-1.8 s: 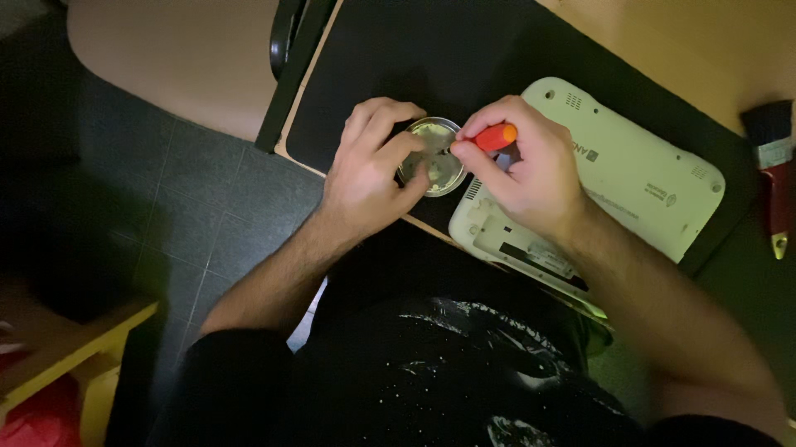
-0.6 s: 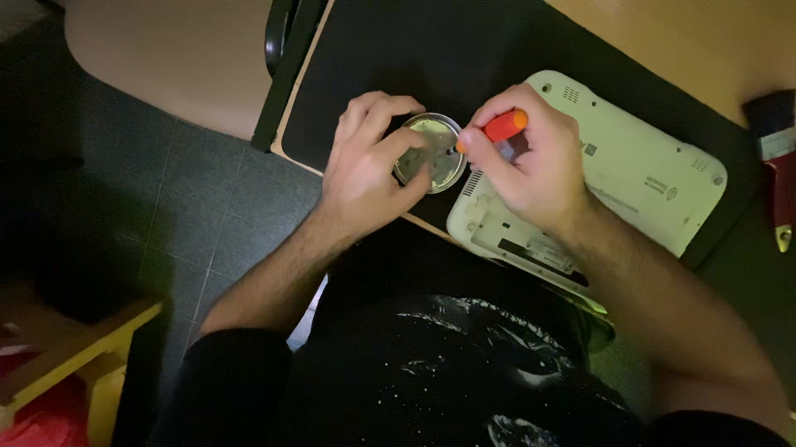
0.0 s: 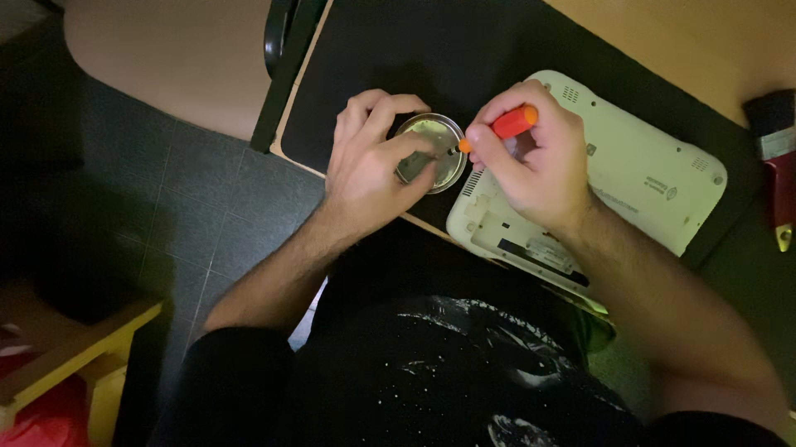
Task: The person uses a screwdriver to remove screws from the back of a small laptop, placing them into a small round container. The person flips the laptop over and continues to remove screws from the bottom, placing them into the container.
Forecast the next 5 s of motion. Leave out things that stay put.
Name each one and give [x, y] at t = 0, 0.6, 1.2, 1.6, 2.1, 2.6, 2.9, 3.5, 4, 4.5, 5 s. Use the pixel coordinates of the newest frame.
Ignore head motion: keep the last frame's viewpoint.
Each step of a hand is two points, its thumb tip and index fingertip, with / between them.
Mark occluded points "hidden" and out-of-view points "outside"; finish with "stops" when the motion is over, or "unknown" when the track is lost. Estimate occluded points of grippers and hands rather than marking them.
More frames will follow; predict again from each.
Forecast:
orange-red screwdriver: [502, 128] [506, 125] [509, 124] [512, 124] [518, 120] [515, 122] stops
left hand: [431, 160]/[431, 153] [440, 158]/[435, 149] [435, 155]/[431, 151] [425, 137]/[429, 131] [429, 143]/[442, 126] [447, 151]/[443, 149] [452, 157]/[440, 149] [455, 153]/[440, 151] [446, 153]/[441, 153] [447, 155]/[442, 147] [441, 151]/[440, 155]
right hand: [473, 127]/[483, 121] [476, 123]/[486, 123] [481, 123]/[491, 118] [488, 121]/[495, 115] [487, 114]/[499, 114] [486, 115]/[495, 117] [485, 120]/[496, 118] stops

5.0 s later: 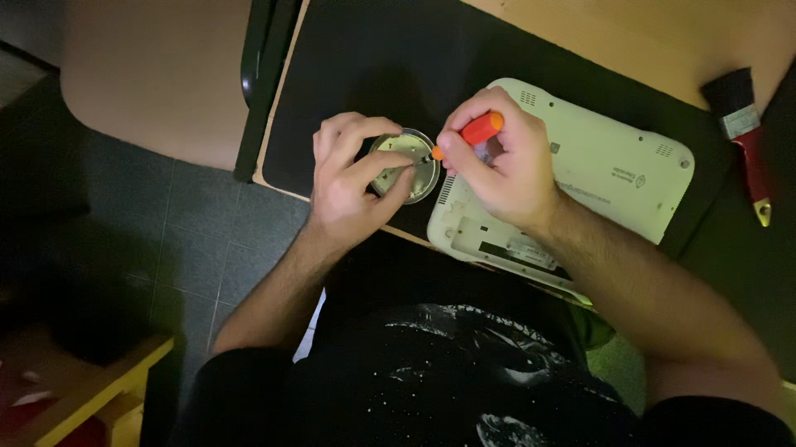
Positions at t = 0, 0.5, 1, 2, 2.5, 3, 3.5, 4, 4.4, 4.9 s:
orange-red screwdriver: [471, 134] [473, 134] [474, 135] [466, 144] [522, 153] [570, 254] [552, 256] [546, 259] [534, 267] [511, 268]
left hand: [411, 164]/[409, 167] [412, 167]/[409, 167] [413, 168]/[411, 168] [417, 169]/[411, 163] [419, 172]/[410, 158] [487, 262]/[482, 251] [490, 243]/[474, 250] stops
right hand: [443, 135]/[453, 130] [446, 136]/[454, 131] [446, 138]/[453, 131] [433, 144]/[450, 137] [486, 174]/[511, 129] [530, 252]/[567, 230] [523, 251]/[522, 246] [508, 251]/[538, 234] [501, 259]/[527, 251] [493, 279]/[539, 292]

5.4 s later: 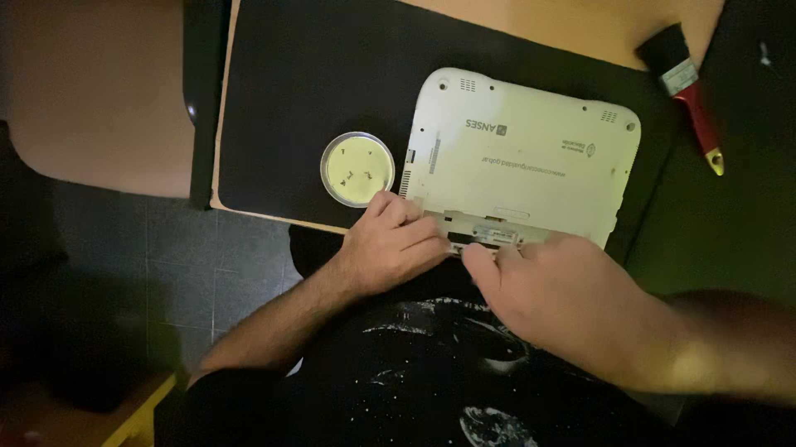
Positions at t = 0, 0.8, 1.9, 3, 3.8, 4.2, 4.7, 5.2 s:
orange-red screwdriver: [463, 251] [463, 252] [456, 250] [491, 246] [433, 151] [445, 145] [470, 145] [474, 145]
left hand: [454, 242]/[442, 244] [450, 240]/[441, 243] [454, 239]/[435, 245] [405, 245]/[390, 240] [364, 156]/[361, 161] [373, 149]/[370, 152] [387, 159]/[382, 147] [398, 167]/[391, 159]
right hand: [509, 257]/[507, 281] [464, 260]/[503, 260] [488, 255]/[490, 274] [480, 255]/[480, 237] [408, 162]/[414, 151] [421, 155]/[423, 146] [444, 151]/[450, 139] [451, 148]/[459, 140]

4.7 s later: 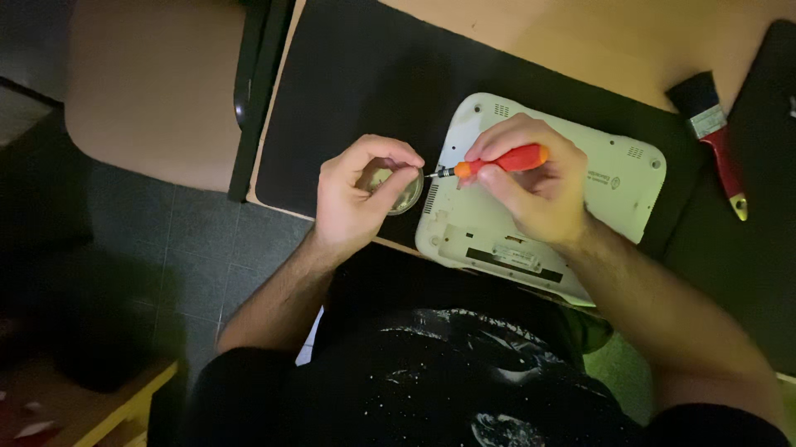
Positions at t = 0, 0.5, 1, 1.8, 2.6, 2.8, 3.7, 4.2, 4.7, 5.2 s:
orange-red screwdriver: [502, 163] [506, 163] [508, 163] [628, 256] [605, 291] [603, 291] [586, 296] [568, 288] stops
left hand: [421, 169]/[418, 158] [431, 178]/[426, 169] [432, 175]/[425, 168] [490, 252]/[482, 244] [524, 279]/[523, 277] [526, 275]/[520, 276] [512, 262]/[527, 276] [514, 273]/[528, 279] [505, 272]/[521, 277] [506, 268]/[515, 278]
right hand: [478, 167]/[484, 156] [484, 164]/[493, 157] [482, 169]/[493, 160] [609, 256]/[605, 254] [573, 285]/[584, 283] [574, 285]/[583, 282] [573, 301]/[590, 294] [602, 303]/[585, 300] [567, 303]/[609, 324] [567, 297]/[604, 314]

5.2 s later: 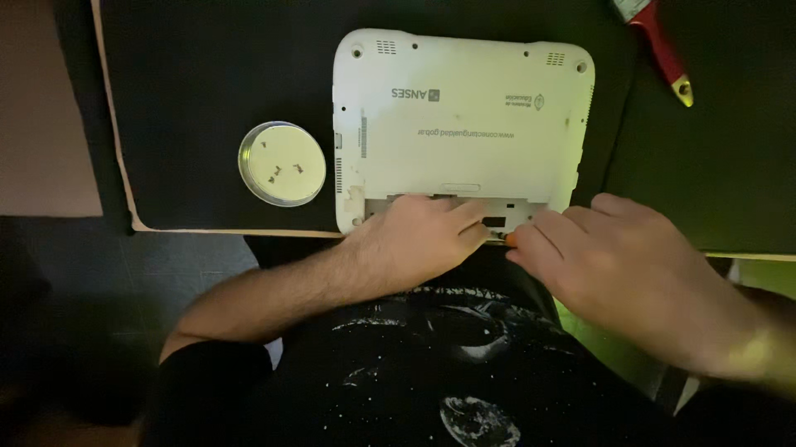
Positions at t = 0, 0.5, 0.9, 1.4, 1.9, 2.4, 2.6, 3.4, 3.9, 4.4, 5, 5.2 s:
orange-red screwdriver: [514, 240] [516, 240] [515, 241] [518, 244] [520, 241] [513, 242] [518, 240] [506, 238] [515, 239] [532, 223] [336, 137] [295, 140]
left hand: [452, 228]/[463, 237] [454, 225]/[462, 239] [454, 227]/[464, 239] [459, 233]/[466, 236] [444, 229]/[462, 235] [443, 228]/[465, 234] [467, 233]/[467, 234] [460, 229]/[470, 233] [446, 231]/[469, 232] [436, 268]/[393, 273] [192, 167]/[189, 167] [202, 172]/[206, 174]
right hand: [513, 248]/[555, 258] [512, 252]/[562, 259] [509, 262]/[567, 265] [531, 266]/[554, 260] [525, 258]/[560, 253] [522, 260]/[545, 260] [519, 260]/[550, 253] [558, 248]/[544, 265] [537, 255]/[542, 255] [508, 236]/[514, 222] [314, 166]/[314, 144] [275, 171]/[272, 144]

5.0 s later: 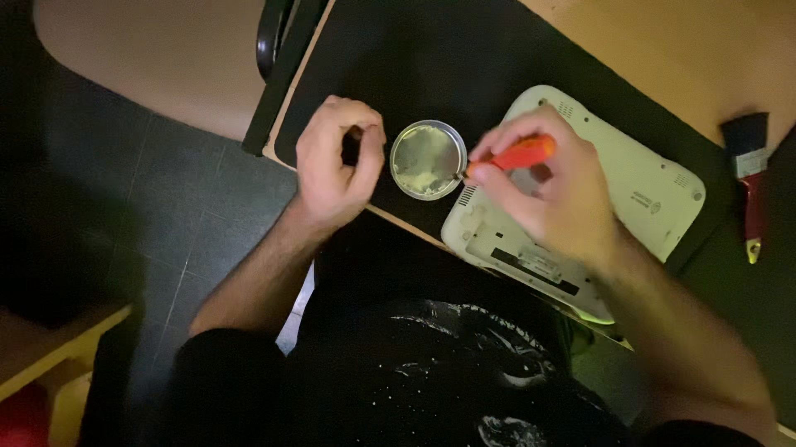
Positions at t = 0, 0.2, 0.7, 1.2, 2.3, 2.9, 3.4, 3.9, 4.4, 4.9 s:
orange-red screwdriver: [511, 158] [478, 145] [462, 153] [467, 153] [495, 138] [498, 140] [495, 143] [503, 141] [628, 278] [594, 301]
left hand: [372, 125]/[377, 124] [378, 132]/[386, 136] [389, 134]/[398, 138] [391, 136]/[400, 141] [418, 155]/[420, 146] [423, 153]/[422, 147] [426, 156]/[422, 151] [429, 163]/[424, 149] [495, 253]/[490, 244] [536, 262]/[517, 263]
right hand: [475, 171]/[490, 154] [441, 160]/[458, 139] [430, 163]/[448, 145] [433, 161]/[451, 143] [463, 142]/[488, 126] [459, 148]/[487, 128] [455, 151]/[487, 130] [463, 150]/[496, 126] [585, 277]/[639, 257] [553, 288]/[589, 288]

